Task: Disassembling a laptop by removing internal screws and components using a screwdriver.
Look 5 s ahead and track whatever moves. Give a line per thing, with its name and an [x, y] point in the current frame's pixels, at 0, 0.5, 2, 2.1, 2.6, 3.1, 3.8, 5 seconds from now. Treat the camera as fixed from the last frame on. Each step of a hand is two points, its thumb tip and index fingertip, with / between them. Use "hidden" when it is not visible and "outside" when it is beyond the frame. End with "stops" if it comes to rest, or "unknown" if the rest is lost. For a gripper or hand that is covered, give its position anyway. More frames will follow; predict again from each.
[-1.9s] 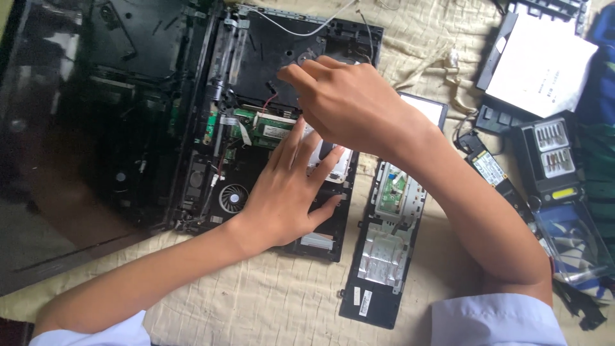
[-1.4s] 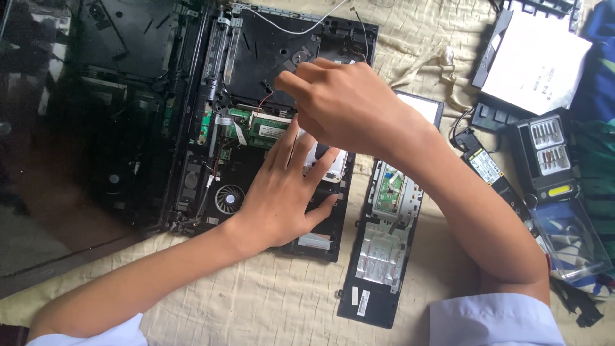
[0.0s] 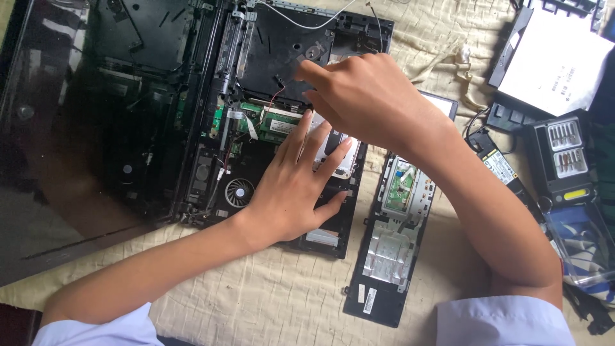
small silver precision screwdriver: hidden [321, 93] [319, 92] [321, 89] [344, 82] [336, 90] [332, 92] [327, 97]
opened Samsung phone with black battery: [341, 139] [338, 133] [339, 131] stops
right hand: [311, 88]/[317, 78] [317, 90]/[307, 65] [321, 93]/[305, 69] [313, 90]/[319, 80] [332, 90]/[325, 79] [326, 97]/[324, 91] [324, 97]/[325, 93] [323, 92]/[305, 78]

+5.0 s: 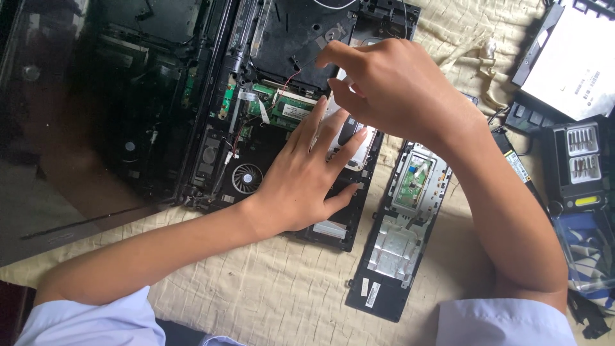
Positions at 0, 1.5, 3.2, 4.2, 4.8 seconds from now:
small silver precision screwdriver: [348, 83] hidden [387, 57] [426, 66] [406, 78]
opened Samsung phone with black battery: [355, 115] [348, 119] [358, 105] stops
right hand: [344, 77]/[326, 60] [336, 89]/[340, 79] [401, 25]/[403, 35] [413, 65]/[420, 62] [398, 65]/[420, 65]

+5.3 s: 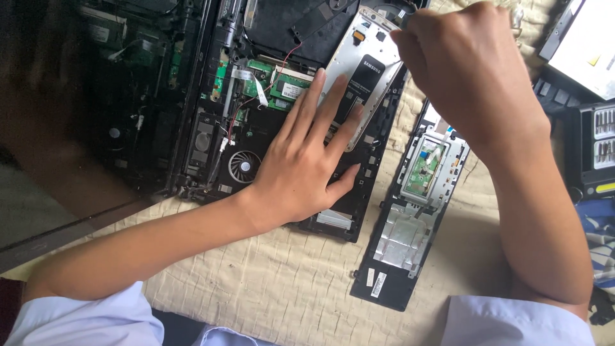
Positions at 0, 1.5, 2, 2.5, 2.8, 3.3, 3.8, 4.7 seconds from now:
small silver precision screwdriver: [396, 62] [411, 49] [422, 40] stops
right hand: [403, 31]/[414, 39] [420, 46]/[399, 29] [423, 40]/[408, 22] [421, 37]/[406, 19] [418, 39]/[410, 22] [419, 38]/[412, 25] [411, 31]/[402, 15] [414, 35]/[401, 3]

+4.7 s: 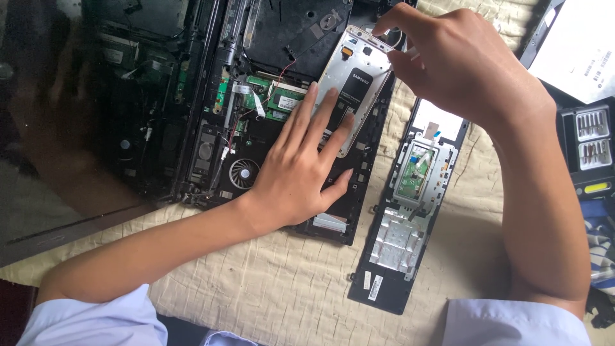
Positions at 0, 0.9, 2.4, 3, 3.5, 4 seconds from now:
right hand: [401, 52]/[388, 25] [397, 52]/[389, 28] [393, 53]/[383, 23] [387, 46]/[390, 25] [387, 47]/[386, 28] [392, 46]/[387, 31]

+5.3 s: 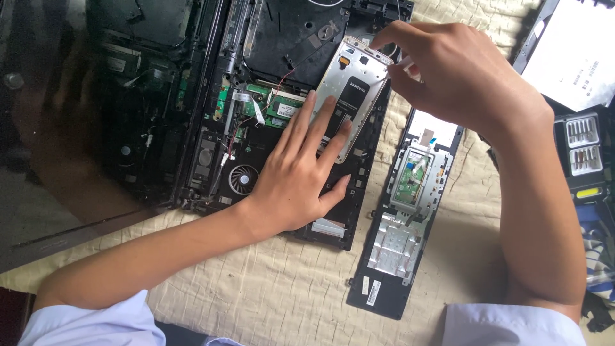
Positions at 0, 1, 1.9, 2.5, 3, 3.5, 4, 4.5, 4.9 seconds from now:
small silver precision screwdriver: [404, 63] [402, 63] [414, 57] [419, 54] [394, 36] [363, 37] [402, 30] [427, 39] [424, 38]
right hand: [397, 64]/[382, 38] [401, 65]/[383, 39] [408, 67]/[396, 39] [417, 63]/[404, 35] [389, 37]/[379, 20] [353, 38]/[346, 18] [415, 9]/[410, 18] [415, 38]/[406, 21] [411, 35]/[405, 16]

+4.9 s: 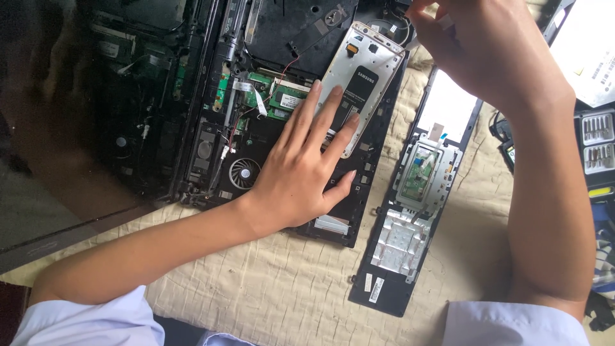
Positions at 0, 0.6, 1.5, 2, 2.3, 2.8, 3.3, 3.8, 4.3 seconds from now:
small silver precision screwdriver: [437, 24] [436, 28] [435, 29] [433, 31] [432, 31] [431, 32] [428, 32] [423, 29] [427, 32]
left hand: [353, 172]/[358, 115] [350, 171]/[374, 121] stops
right hand: [423, 20]/outside [423, 30]/[416, 18] [425, 33]/[414, 13] [427, 43]/[413, 17] [423, 26]/[416, 25] [423, 36]/[409, 11] [423, 43]/[406, 11] [415, 28]/[412, 18] [421, 44]/[404, 8]

